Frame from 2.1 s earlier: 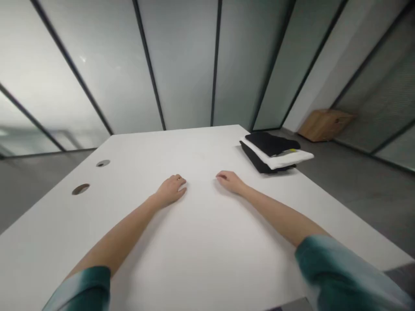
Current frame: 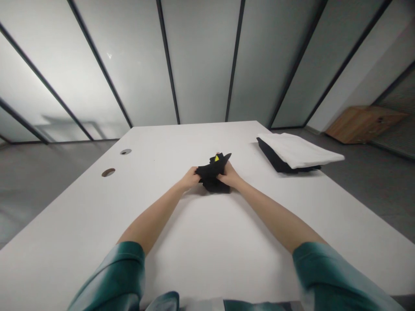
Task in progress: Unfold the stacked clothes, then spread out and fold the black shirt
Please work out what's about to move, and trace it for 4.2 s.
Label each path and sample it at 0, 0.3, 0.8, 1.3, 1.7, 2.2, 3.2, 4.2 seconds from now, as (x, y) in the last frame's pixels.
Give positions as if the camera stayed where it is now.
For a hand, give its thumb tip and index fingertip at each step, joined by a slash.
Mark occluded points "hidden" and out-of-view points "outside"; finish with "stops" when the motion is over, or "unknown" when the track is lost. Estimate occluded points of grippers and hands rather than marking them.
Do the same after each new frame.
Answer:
black shirt with yellow print: (213, 172) (213, 169) (220, 171) (216, 176) (206, 169) (205, 169) (205, 174) hidden
left hand: (204, 176)/(204, 177) (194, 170)/(197, 167) (203, 174)/(202, 176) (195, 176)/(199, 176) (184, 165)/(185, 160) (201, 180)/(203, 180) (199, 160)/(194, 158) unknown
right hand: (214, 174)/(210, 164) (227, 163)/(226, 162) (260, 156)/(254, 156) (233, 166)/(230, 163) (248, 158)/(250, 152) (223, 176)/(218, 173) (235, 160)/(230, 153) (245, 168)/(241, 169)

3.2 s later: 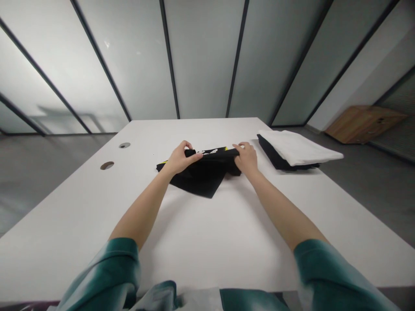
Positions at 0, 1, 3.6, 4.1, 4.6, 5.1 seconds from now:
black shirt with yellow print: (204, 168) hidden (107, 171) stops
large white shirt: (300, 148) (300, 148) (204, 157) (206, 161) (208, 166) (204, 165)
right hand: (235, 156)/(230, 149) (244, 164)/(240, 165) (206, 177)/(208, 163) (250, 152)/(249, 151) (236, 158)/(235, 155) (243, 155)/(243, 155)

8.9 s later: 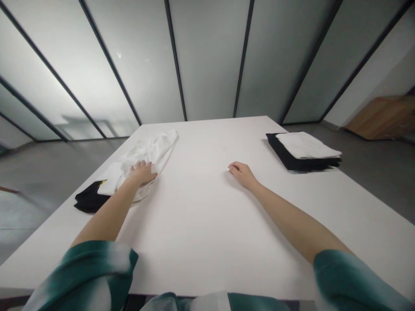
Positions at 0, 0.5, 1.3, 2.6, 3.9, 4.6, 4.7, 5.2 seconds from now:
small white shirt: (307, 145) (305, 144) (210, 168) (225, 164) (222, 169) (184, 162) (168, 148) (149, 168)
right hand: (230, 167)/(229, 170) (293, 152)/(298, 150) (227, 162)/(227, 158) (243, 158)/(243, 152) (226, 155)/(228, 154) (246, 160)/(244, 161) (245, 161)/(243, 161) (241, 163)/(239, 165)

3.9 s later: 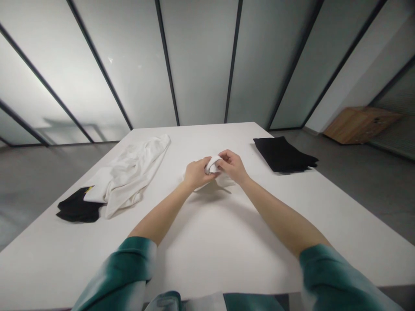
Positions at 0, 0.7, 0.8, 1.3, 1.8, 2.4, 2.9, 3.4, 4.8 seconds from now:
small white shirt: (213, 172) (177, 166) (161, 152) (141, 173) (126, 187) stops
black shirt with pink print: (284, 154) (284, 154) (284, 154) (284, 154) (284, 154) (284, 154) (285, 152) (260, 127) (217, 168)
left hand: (217, 172)/(210, 161) (162, 127)/(160, 133) (127, 107)/(126, 115) unknown
right hand: (217, 158)/(219, 157) (236, 163)/(234, 164) (235, 164)/(233, 165) (232, 166)/(230, 168) (232, 168)/(229, 169) (231, 168)/(228, 168) (268, 159)/(272, 154) (273, 129)/(272, 125) (251, 153)/(250, 154)

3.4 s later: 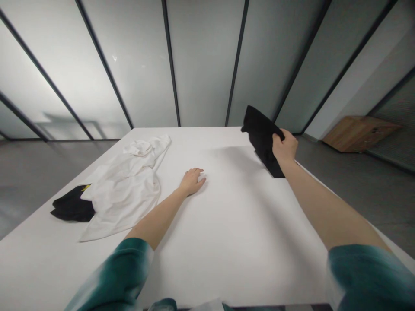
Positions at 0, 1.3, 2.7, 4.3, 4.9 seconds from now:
black shirt with pink print: (261, 132) (217, 171) (211, 173) (213, 174) (146, 146)
left hand: (204, 179)/(204, 172) (167, 159)/(166, 158) (187, 163)/(184, 166) (173, 156)/(167, 153) (110, 119)/(118, 113)
right hand: (274, 135)/(274, 130) (251, 158)/(250, 158) (228, 163)/(224, 166) (255, 158)/(256, 158) (250, 166)/(247, 167)

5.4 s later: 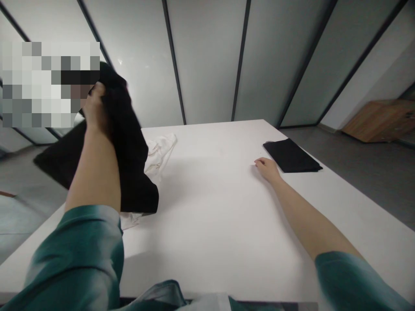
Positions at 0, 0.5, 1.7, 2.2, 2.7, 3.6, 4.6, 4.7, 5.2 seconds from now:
black shirt with gray print: (292, 155) (292, 155) (274, 155) (210, 167) (212, 164) (204, 161) (215, 176) (216, 176) (221, 173)
right hand: (256, 162)/(253, 164) (255, 164)/(252, 165) (264, 165)/(260, 158) (235, 164)/(232, 162) (230, 172)/(227, 165) (234, 170)/(230, 171) (237, 161)/(237, 168) (246, 154)/(244, 164) (261, 155)/(261, 152)

